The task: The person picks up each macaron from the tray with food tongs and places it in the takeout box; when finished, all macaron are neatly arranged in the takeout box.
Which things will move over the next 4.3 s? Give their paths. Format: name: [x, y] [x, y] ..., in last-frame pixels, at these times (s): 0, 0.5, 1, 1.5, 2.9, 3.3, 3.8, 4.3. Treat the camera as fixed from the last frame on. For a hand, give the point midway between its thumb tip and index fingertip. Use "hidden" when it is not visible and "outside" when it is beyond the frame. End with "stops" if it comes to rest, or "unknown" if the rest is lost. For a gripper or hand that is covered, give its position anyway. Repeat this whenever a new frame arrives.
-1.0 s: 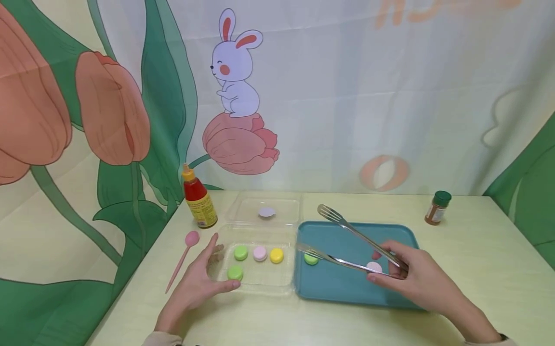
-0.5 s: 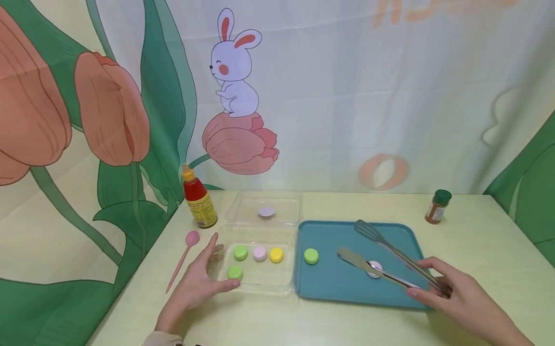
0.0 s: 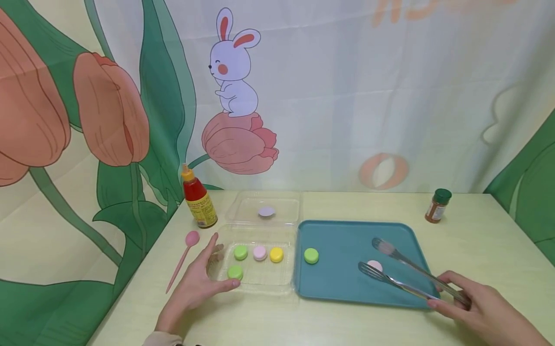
metal food tongs: [415, 280] [418, 286] [417, 286] [416, 283] [315, 257] [290, 265] [284, 269] [283, 269]
pink macaron: [374, 268] [374, 268] [373, 268] [372, 263] [275, 249] [254, 262] [252, 269] [252, 271]
right hand: [416, 286] [418, 292] [420, 294] [422, 292] [335, 265] [310, 268] [300, 270] [299, 271]

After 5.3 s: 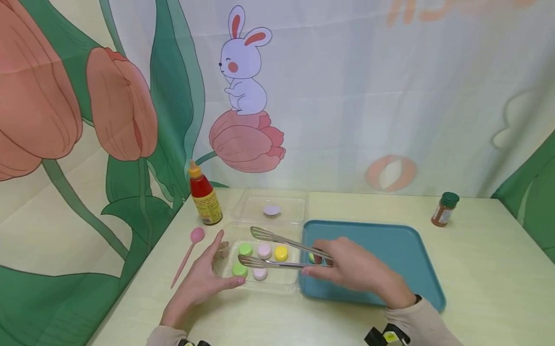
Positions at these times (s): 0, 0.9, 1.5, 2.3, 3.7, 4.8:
metal food tongs: [288, 255] [328, 231] [360, 242] [356, 265] [360, 258] [316, 264]
green macaron: [313, 257] [313, 257] [313, 257] [313, 257] [320, 239] [277, 257]
right hand: [307, 262] [335, 237] [367, 247] [360, 264] [366, 261] [327, 266]

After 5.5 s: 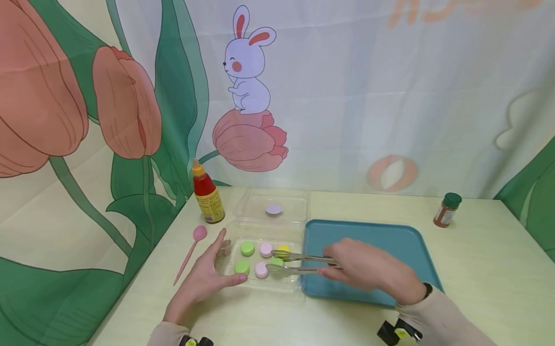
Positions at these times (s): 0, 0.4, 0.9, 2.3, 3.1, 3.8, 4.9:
metal food tongs: [309, 264] [308, 264] [308, 267] [357, 219] [442, 217] [482, 251] [481, 273]
right hand: [322, 267] [320, 266] [320, 269] [362, 229] [436, 229] [478, 263] [477, 279]

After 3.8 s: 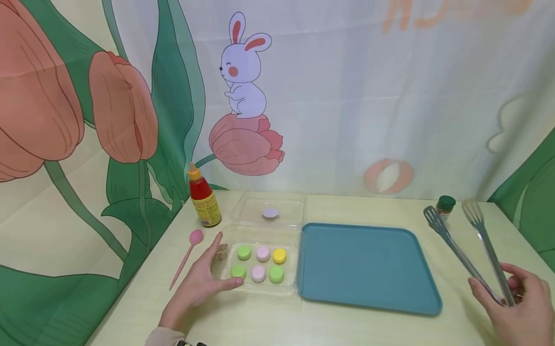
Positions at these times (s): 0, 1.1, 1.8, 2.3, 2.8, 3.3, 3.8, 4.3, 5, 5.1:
metal food tongs: [475, 253] [475, 274] [472, 280] stops
left hand: [236, 248] [237, 248] [236, 248] [236, 247] [236, 248] [236, 248] [223, 229] [231, 216] [230, 220] [229, 220]
right hand: [472, 265] [471, 281] [469, 288] [476, 278] [425, 241] [352, 219] [320, 216] [305, 221] stops

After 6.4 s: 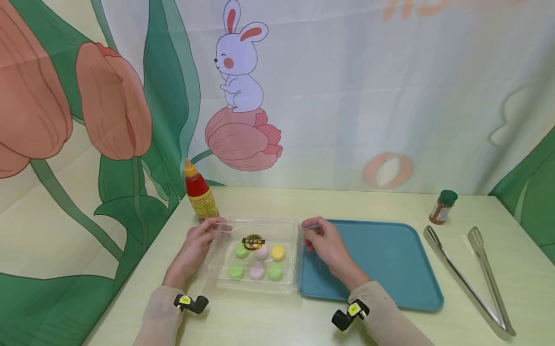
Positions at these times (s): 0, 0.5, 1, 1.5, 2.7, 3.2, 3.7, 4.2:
left hand: [226, 222] [226, 222] [224, 219] [211, 233] [214, 258] stops
right hand: [301, 224] [301, 244] [295, 259] stops

